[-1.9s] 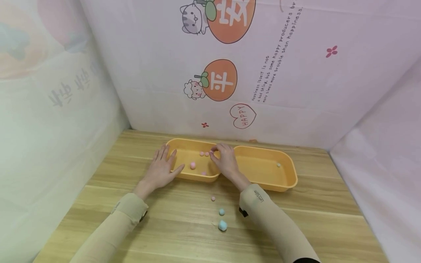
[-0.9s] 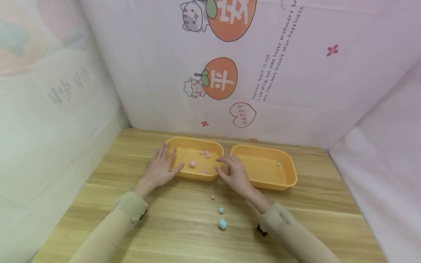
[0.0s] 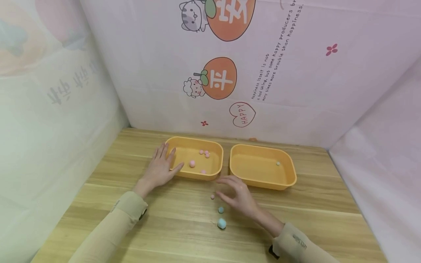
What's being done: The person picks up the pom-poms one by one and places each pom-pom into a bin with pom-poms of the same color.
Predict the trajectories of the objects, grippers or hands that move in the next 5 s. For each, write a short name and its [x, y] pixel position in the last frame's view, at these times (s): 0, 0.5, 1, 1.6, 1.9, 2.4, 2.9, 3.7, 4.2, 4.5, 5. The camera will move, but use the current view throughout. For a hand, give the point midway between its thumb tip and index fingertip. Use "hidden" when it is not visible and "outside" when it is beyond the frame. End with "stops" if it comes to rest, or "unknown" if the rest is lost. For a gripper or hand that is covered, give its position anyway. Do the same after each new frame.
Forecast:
small pink pom-pom: [212, 197] [212, 197] [212, 197] [213, 197] [216, 195] [222, 188] [226, 179] [222, 163] [217, 161] [215, 160] [213, 158]
right hand: [220, 188] [218, 195] [214, 198] [216, 199] [218, 196] [226, 189] [229, 180] [225, 165] [221, 162] [219, 161] [216, 157]

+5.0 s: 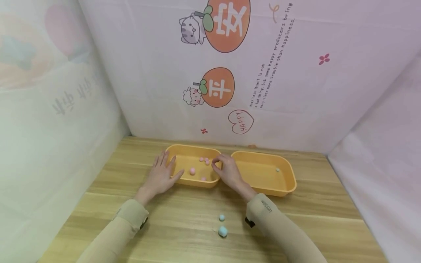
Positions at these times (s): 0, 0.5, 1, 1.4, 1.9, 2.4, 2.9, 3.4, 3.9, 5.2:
small pink pom-pom: [213, 164] [214, 170] [215, 177] stops
right hand: [216, 163] [215, 163] [228, 167] [251, 174] [275, 178] [286, 182] [287, 175] [286, 174] unknown

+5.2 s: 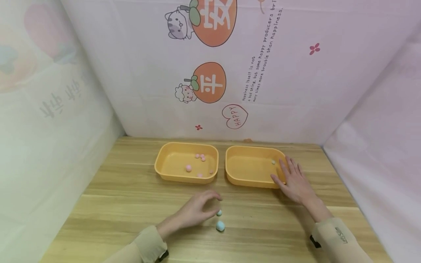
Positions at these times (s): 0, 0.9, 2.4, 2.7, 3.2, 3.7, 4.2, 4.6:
medium light blue pom-pom: [219, 213] [219, 213] [221, 204] [221, 190] [223, 181] [232, 177] [237, 171] [243, 171]
left hand: [225, 205] [228, 214] [227, 206] [225, 191] [229, 181] [238, 177] [243, 172] [248, 171]

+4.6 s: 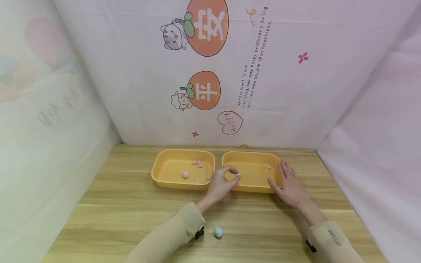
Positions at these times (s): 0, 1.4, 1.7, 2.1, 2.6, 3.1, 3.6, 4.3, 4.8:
left hand: [244, 175] [249, 172] [249, 174] [250, 179] [245, 192] [242, 204] [232, 213] [226, 231] [224, 233]

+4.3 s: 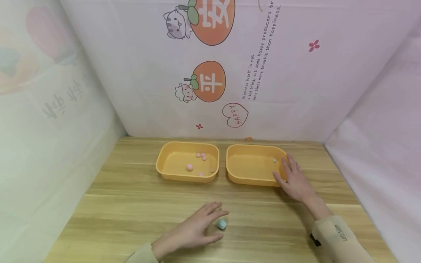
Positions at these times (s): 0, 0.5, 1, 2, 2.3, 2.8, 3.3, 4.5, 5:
large light blue pom-pom: [222, 224] [222, 224] [222, 224] [224, 220] [229, 216] [233, 208] [239, 199] [235, 177] [236, 171]
left hand: [230, 225] [228, 227] [230, 226] [233, 222] [236, 218] [241, 211] [247, 201] [244, 178] [244, 170]

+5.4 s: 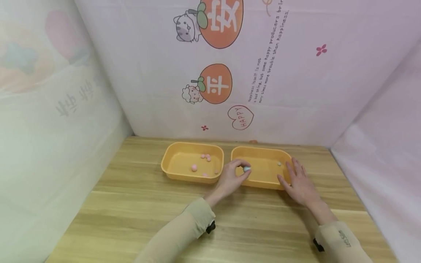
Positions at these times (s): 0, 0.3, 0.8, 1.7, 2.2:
large light blue pom-pom: [247, 169] [249, 168] [247, 168] [241, 168] [237, 169]
left hand: [254, 169] [257, 168] [255, 168] [256, 169] [242, 168]

